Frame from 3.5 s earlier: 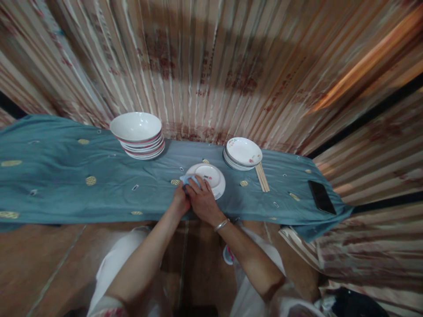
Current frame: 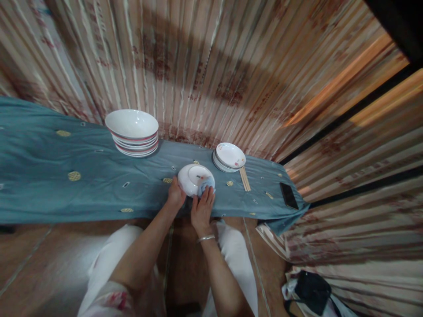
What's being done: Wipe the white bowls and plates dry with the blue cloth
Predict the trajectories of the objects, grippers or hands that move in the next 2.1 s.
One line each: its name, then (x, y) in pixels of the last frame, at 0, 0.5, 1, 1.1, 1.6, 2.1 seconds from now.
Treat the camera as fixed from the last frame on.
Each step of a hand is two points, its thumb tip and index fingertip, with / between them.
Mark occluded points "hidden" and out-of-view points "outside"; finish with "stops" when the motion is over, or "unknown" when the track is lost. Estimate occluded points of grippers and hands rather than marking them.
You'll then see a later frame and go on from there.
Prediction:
blue cloth: (206, 185) (193, 185) (182, 179) (182, 179) (180, 173) (182, 169)
right hand: (196, 196)/(206, 186) (188, 204)/(189, 189) (183, 193)/(178, 184) (183, 192)/(177, 184) (180, 183)/(176, 177) (182, 173)/(181, 167)

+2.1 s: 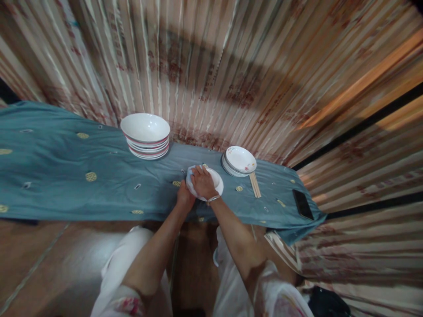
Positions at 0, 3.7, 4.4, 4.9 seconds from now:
blue cloth: (192, 172) (205, 171) (211, 181) (204, 186)
right hand: (191, 176)/(190, 170) (206, 180)/(205, 172) (211, 192)/(211, 182) (204, 200)/(204, 187)

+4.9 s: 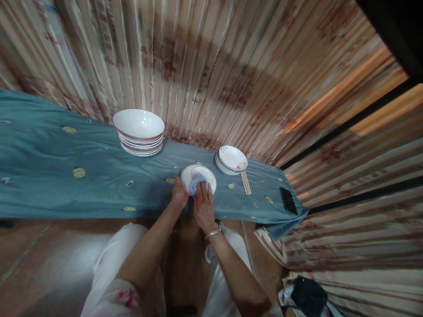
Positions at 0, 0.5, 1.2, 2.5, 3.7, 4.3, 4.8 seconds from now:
blue cloth: (197, 183) (189, 181) (185, 174) (186, 166) (211, 171) (213, 182) (205, 188)
right hand: (197, 197)/(197, 185) (190, 195)/(188, 183) (185, 187)/(181, 178) (186, 168)/(186, 169) (210, 175)/(210, 172) (206, 188)/(213, 182) (195, 200)/(205, 188)

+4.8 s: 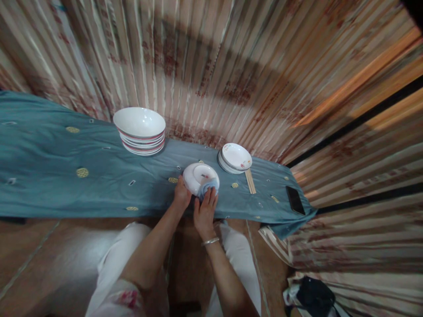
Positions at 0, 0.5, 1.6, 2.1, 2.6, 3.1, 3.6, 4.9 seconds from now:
white floral plate: (201, 180) hidden (211, 166) (210, 179) stops
blue cloth: (208, 188) (197, 184) (220, 167) (224, 172) (220, 174) (215, 173) (207, 169) (192, 181)
right hand: (198, 199)/(208, 187) (194, 200)/(193, 186) (220, 175)/(221, 164) (227, 176)/(222, 175) (230, 175)/(220, 177) (220, 175)/(217, 168) (212, 171)/(209, 162) (196, 195)/(184, 193)

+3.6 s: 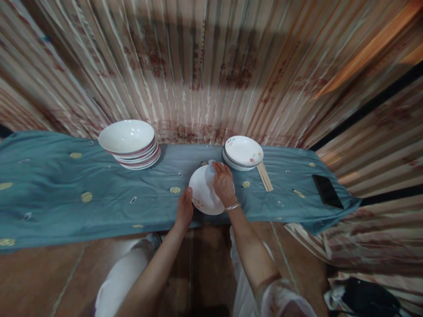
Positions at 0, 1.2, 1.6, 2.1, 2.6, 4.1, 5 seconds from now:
white floral plate: (208, 189) (211, 188) (211, 187) (209, 188) (214, 181) (242, 148) (244, 150)
blue cloth: (210, 172) (193, 190) (206, 205) (237, 196) (232, 213) hidden (218, 186)
left hand: (194, 187)/(197, 186) (183, 183)/(194, 188) (194, 186)/(195, 188) (193, 185)/(193, 188) (196, 182)/(198, 183) (233, 150)/(228, 152) (196, 168)/(192, 168)
right hand: (216, 174)/(210, 163) (199, 205)/(186, 205) (217, 212)/(205, 213) (243, 201)/(234, 196) (229, 196)/(231, 208) unknown

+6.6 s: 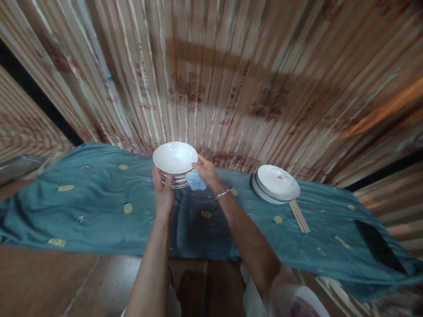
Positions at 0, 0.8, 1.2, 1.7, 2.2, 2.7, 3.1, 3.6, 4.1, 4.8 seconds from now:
blue cloth: (196, 180) (239, 236) (254, 244) (241, 211) (235, 219) (225, 212) (225, 199) (241, 201) (245, 210) (236, 231)
white bowl: (175, 158) (230, 200) (234, 207) (240, 216) stops
left hand: (172, 173)/(157, 163) (222, 208)/(210, 198) (225, 215)/(212, 204) (232, 218)/(223, 206) (225, 213)/(220, 205) (226, 214)/(220, 205) stops
right hand: (191, 164)/(189, 156) (243, 214)/(244, 202) (257, 220)/(254, 212) (246, 214)/(239, 207) (243, 226)/(233, 222) (229, 220)/(219, 206) (231, 205)/(224, 194) (246, 204)/(239, 201) (251, 217)/(247, 221) (244, 234)/(236, 235)

